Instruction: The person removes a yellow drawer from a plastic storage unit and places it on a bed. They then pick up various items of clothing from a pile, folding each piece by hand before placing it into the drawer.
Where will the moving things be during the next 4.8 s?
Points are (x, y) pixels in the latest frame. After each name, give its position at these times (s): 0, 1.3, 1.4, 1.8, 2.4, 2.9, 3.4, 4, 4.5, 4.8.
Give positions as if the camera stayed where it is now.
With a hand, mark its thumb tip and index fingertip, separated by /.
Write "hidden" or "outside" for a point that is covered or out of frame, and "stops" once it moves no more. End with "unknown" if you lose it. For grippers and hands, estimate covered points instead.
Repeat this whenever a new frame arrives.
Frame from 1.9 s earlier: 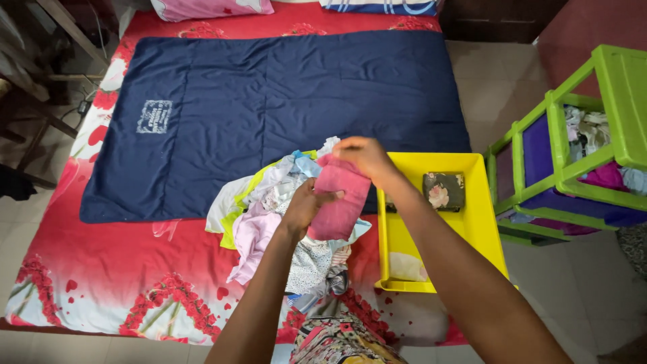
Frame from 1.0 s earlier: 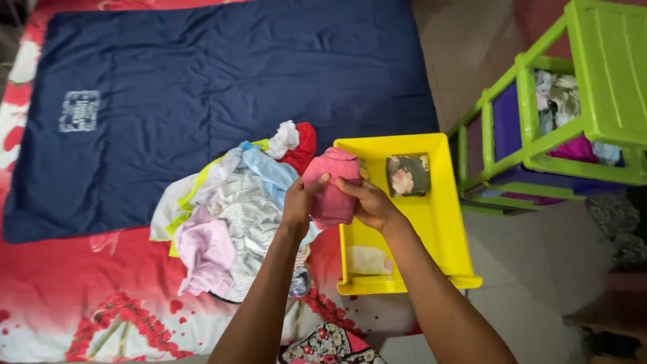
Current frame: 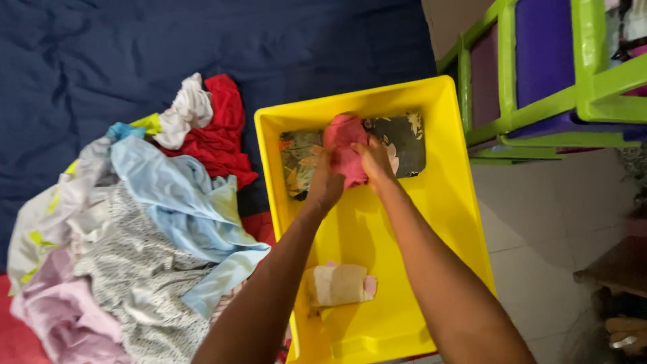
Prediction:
pink folded garment: (347, 149) (327, 142) (324, 144) (356, 187) stops
light blue long-sleeved shirt: (189, 207) (189, 207) (189, 207) (189, 207) (191, 236) (66, 262) outside (88, 315) (47, 309) (16, 302)
left hand: (338, 177)/(333, 150) (335, 161)/(332, 142) (327, 166)/(325, 146) (215, 208)/(212, 195) (152, 196)/(146, 159) outside outside outside (14, 178)/outside outside
right hand: (352, 145)/(353, 143) (341, 145)/(342, 138) (332, 147)/(329, 143) (232, 197)/(235, 192) (152, 182)/(160, 179) (32, 183)/(53, 183) (15, 249)/(30, 172) outside outside outside

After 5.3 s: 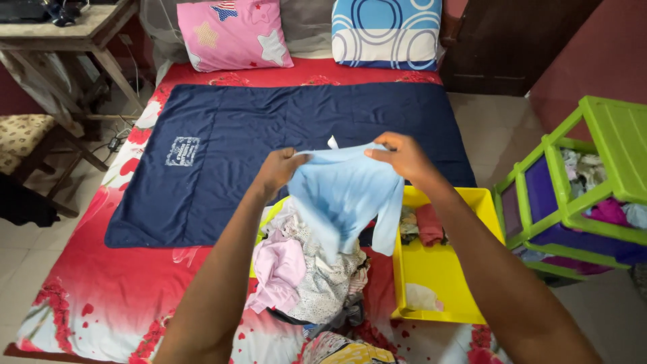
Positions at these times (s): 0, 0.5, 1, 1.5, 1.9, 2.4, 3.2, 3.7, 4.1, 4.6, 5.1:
light blue long-sleeved shirt: (344, 194) (331, 204) (343, 194) (336, 198) (340, 201) (344, 203) (330, 208) (330, 213) (338, 215) (339, 213) (335, 210)
left hand: (310, 158)/(304, 167) (297, 179)/(291, 174) (294, 147)/(289, 152) (295, 157)/(297, 163) (325, 151)/(324, 157) (341, 144)/(347, 155) (345, 168)/(345, 167) (327, 187)/(336, 183) (322, 174)/(333, 173) (330, 194)/(333, 195) (318, 176)/(328, 184)
right hand: (367, 156)/(373, 153) (386, 163)/(388, 165) (387, 158)/(390, 161) (394, 152)/(389, 158) (352, 143)/(358, 145) (345, 159)/(343, 146) (354, 179)/(347, 162) (347, 170)/(340, 164) (344, 167)/(335, 174) (348, 176)/(340, 183) (352, 189)/(347, 167)

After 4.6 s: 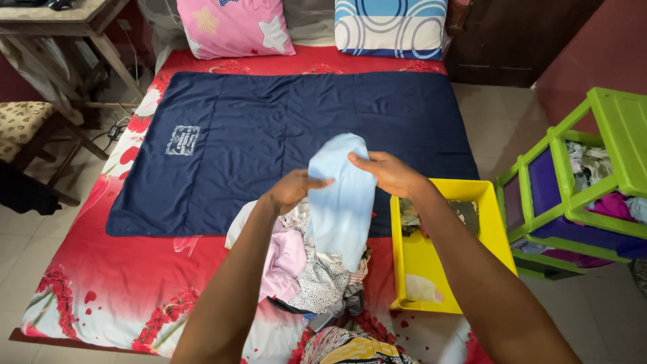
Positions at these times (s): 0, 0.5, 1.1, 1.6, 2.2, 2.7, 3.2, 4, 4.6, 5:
light blue long-sleeved shirt: (341, 197) (336, 194) (341, 202) (344, 202) (324, 181) (313, 194) (340, 180) (332, 181) (346, 194) (360, 191)
left hand: (331, 177)/(335, 178) (319, 158)/(330, 167) (327, 147)/(322, 161) (326, 159)/(322, 171) (326, 172)/(320, 162) (338, 171)/(329, 161) (339, 167)/(309, 172) (348, 165)/(333, 157) (328, 145)/(319, 143) (362, 177)/(350, 177)
right hand: (350, 159)/(342, 166) (354, 172)/(350, 149) (353, 182)/(355, 172) (340, 177)/(340, 158) (342, 175)/(335, 175) (337, 181)/(340, 163) (357, 173)/(352, 158) (347, 182)/(347, 167) (347, 195)/(345, 177) (377, 183)/(362, 180)

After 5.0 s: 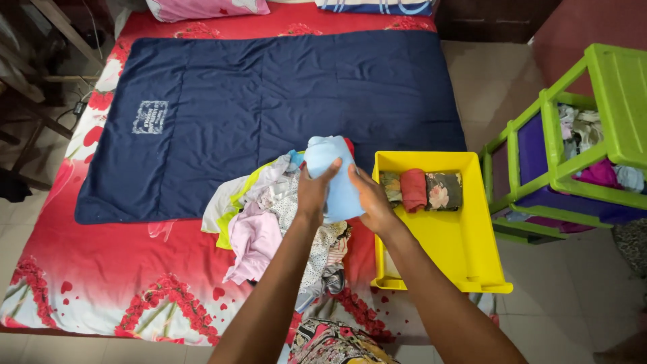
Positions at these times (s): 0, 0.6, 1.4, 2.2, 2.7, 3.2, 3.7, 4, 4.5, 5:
light blue long-sleeved shirt: (334, 178) (371, 193) (410, 184) (400, 186) (404, 183) (411, 181) stops
red T-shirt: (349, 147) (349, 147) (349, 147) (349, 147) (349, 147) (349, 147) (349, 147) (349, 147) (349, 147) (333, 161)
left hand: (338, 160)/(327, 158) (352, 166)/(362, 175) (405, 199)/(395, 190) (399, 214)/(389, 193) (399, 205)/(397, 194) (404, 188)/(401, 183) (325, 216)/(324, 213) (305, 226)/(298, 215) (322, 197)/(322, 194) (323, 180)/(322, 191)
right hand: (354, 166)/(340, 162) (375, 193)/(365, 192) (411, 194)/(409, 188) (398, 188)/(397, 177) (406, 197)/(405, 190) (409, 185)/(406, 183) (331, 213)/(331, 213) (313, 226)/(314, 222) (341, 192)/(339, 190) (321, 204)/(308, 194)

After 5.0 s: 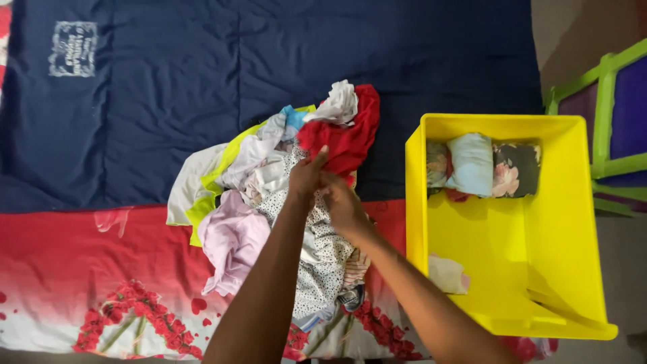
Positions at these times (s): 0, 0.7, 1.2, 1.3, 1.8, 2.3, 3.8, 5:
red T-shirt: (344, 136) (313, 187) (296, 200) (283, 202) (204, 181) (224, 177) (301, 194) (330, 161)
left hand: (326, 150)/(324, 163) (320, 112)/(327, 118) (240, 88)/(245, 101) (218, 84)/(233, 97) (223, 88)/(208, 114) (220, 80)/(196, 104) (187, 91)/(187, 99) (278, 75)/(272, 53)
right hand: (324, 195)/(303, 179) (331, 117)/(315, 101) (342, 168)/(340, 152) (365, 156)/(360, 138) (278, 152)/(286, 124) (290, 165)/(295, 142) (409, 73)/(399, 68) (340, 74)/(317, 63)

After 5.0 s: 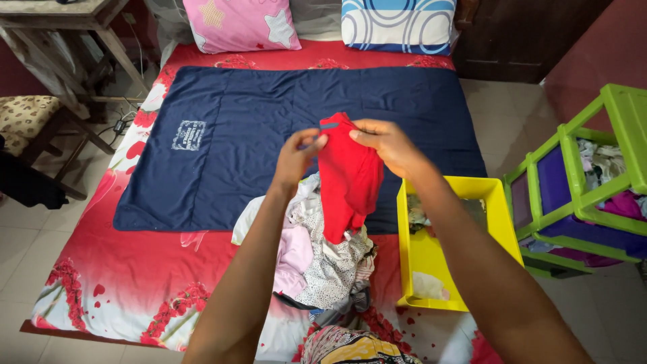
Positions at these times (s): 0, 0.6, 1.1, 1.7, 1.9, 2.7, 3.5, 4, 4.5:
red T-shirt: (347, 177) (330, 184) (333, 181) (340, 206) (341, 201) (334, 206) (329, 172) (335, 177) (333, 181)
left hand: (323, 138)/(318, 132) (338, 154)/(343, 144) (325, 154)/(335, 146) (327, 168)/(325, 160) (329, 171)/(318, 152) (333, 157)/(332, 153) (302, 152)/(324, 153) (333, 170)/(331, 154) (368, 175)/(346, 162)
right hand: (353, 134)/(342, 131) (370, 171)/(368, 160) (348, 139)/(342, 130) (353, 173)/(344, 163) (356, 174)/(371, 135) (346, 180)/(346, 173) (338, 150)/(329, 152) (350, 169)/(364, 160) (354, 166)/(357, 158)

